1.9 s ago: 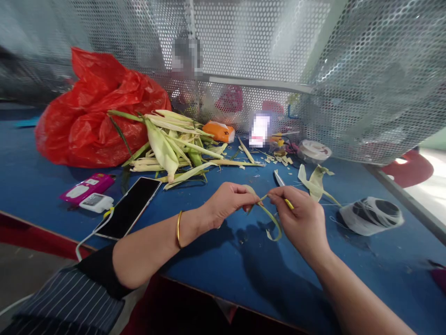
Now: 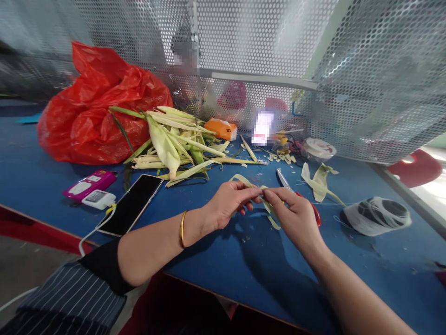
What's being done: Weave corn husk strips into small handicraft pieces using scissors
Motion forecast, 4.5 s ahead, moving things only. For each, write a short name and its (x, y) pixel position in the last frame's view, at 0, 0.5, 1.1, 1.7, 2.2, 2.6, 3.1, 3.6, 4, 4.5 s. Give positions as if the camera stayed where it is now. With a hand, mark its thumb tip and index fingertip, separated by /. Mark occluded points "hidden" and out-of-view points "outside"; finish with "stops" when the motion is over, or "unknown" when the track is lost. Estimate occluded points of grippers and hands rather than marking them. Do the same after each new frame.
left hand: (263, 190)/(259, 196) (270, 206)/(262, 212) (271, 213)/(268, 221) (264, 191)/(262, 201) (258, 187)/(253, 193) (261, 190)/(256, 195) (258, 187)/(263, 197) (270, 203)/(269, 207) (262, 190)/(263, 187) (259, 193)/(259, 193)
right hand: (265, 193)/(260, 198) (266, 192)/(269, 201) (260, 198)/(263, 205) (278, 187)/(274, 193) (265, 195)/(269, 190) (263, 198)/(261, 204) (269, 187)/(262, 195) (268, 189)/(270, 198) (267, 189)/(260, 192) (270, 188)/(267, 190)

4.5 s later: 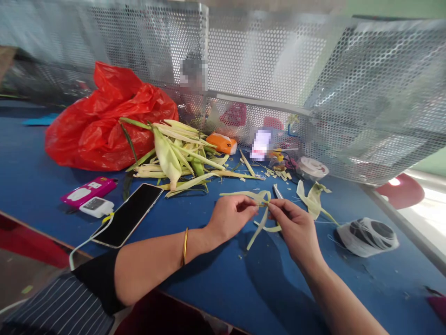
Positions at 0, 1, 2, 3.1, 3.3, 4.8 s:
pale green woven corn husk strip: (262, 202) (257, 213) (244, 211) (244, 199) (241, 193) (250, 207)
left hand: (258, 208)/(258, 208) (266, 206)/(258, 212) (254, 199)/(255, 203) (248, 191)/(253, 193) (244, 187)/(249, 188) (256, 202)/(258, 206)
right hand: (268, 204)/(265, 205) (268, 207)/(265, 212) (251, 216)/(243, 217) (239, 230)/(227, 223) (251, 211)/(250, 199) (270, 195)/(268, 196)

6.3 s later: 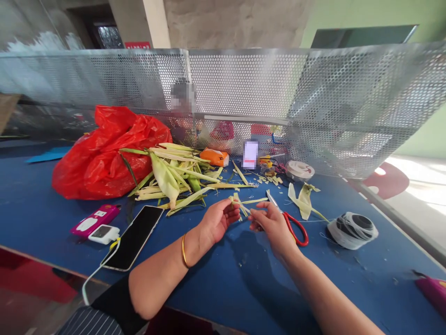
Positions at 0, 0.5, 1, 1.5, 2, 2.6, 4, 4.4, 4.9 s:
pale green woven corn husk strip: (238, 202) (251, 208) (253, 219) (254, 214) (248, 210) (249, 213) (252, 215) (258, 233) (267, 243)
left hand: (231, 201)/(237, 203) (250, 211)/(248, 218) (259, 215)/(253, 222) (260, 220)/(256, 220) (249, 210)/(248, 210) (253, 212)/(250, 214) (256, 216)/(253, 218) (259, 230)/(257, 235) (267, 249)/(265, 252)
right hand: (249, 208)/(255, 208) (252, 212)/(248, 211) (252, 210)/(254, 220) (254, 209)/(256, 220) (257, 219)/(249, 215) (284, 194)/(278, 193) (257, 209)/(258, 215) (251, 216)/(252, 221) (261, 202)/(264, 210)

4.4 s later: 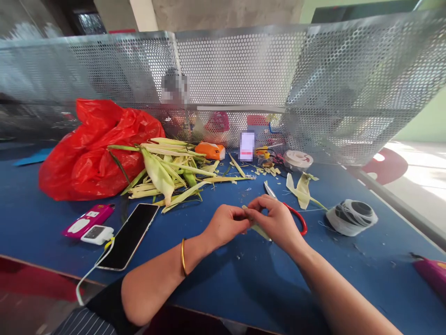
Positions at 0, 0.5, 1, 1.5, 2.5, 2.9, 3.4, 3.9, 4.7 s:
pale green woven corn husk strip: (256, 226) (264, 236) (257, 221) (251, 218) (238, 195) (236, 198) (237, 198) (239, 203) (245, 207)
left hand: (256, 223)/(254, 228) (265, 241)/(263, 245) (264, 228)/(260, 229) (256, 213)/(254, 221) (244, 200)/(246, 202) (243, 198)/(245, 201) (243, 202)/(245, 205) (254, 210)/(247, 210) (245, 197)/(250, 210)
right hand: (248, 209)/(249, 214) (258, 194)/(261, 202) (266, 186)/(265, 186) (252, 210)/(251, 214) (239, 214)/(237, 216) (235, 220)/(243, 230) (253, 204)/(252, 202) (249, 207)/(252, 217) (251, 201)/(249, 212)

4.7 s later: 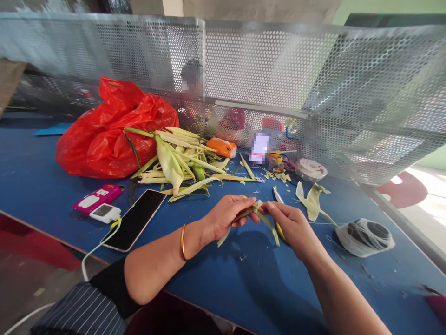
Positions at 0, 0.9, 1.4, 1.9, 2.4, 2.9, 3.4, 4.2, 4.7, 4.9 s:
pale green woven corn husk strip: (256, 208) (262, 220) (265, 232) (260, 213) (261, 224) (253, 198) stops
left hand: (259, 198)/(260, 212) (270, 212)/(266, 230) (272, 229)/(262, 244) (261, 201)/(263, 219) (270, 228)/(264, 235) (259, 202)/(259, 202) stops
right hand: (264, 204)/(259, 214) (277, 196)/(278, 196) (260, 207)/(260, 216) (280, 196)/(274, 203) (255, 209)/(256, 217) (265, 209)/(261, 215) (246, 216)/(242, 220) (247, 216)/(245, 223) (248, 217)/(250, 230) (267, 205)/(266, 201)

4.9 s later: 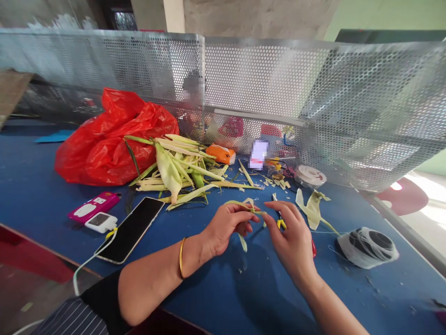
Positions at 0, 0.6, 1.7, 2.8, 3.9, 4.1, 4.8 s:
pale green woven corn husk strip: (251, 209) (254, 211) (260, 241) (253, 212) (252, 223) (247, 216) (255, 213)
left hand: (259, 215)/(258, 212) (259, 210)/(260, 216) (266, 237)/(261, 248) (254, 205)/(258, 214) (264, 220)/(256, 232) (256, 208)/(255, 217) (258, 212)/(258, 213)
right hand: (266, 214)/(265, 210) (261, 216)/(259, 225) (254, 219)/(254, 224) (257, 215)/(259, 227) (262, 226)/(262, 236) (263, 222)/(262, 218) (267, 209)/(260, 215)

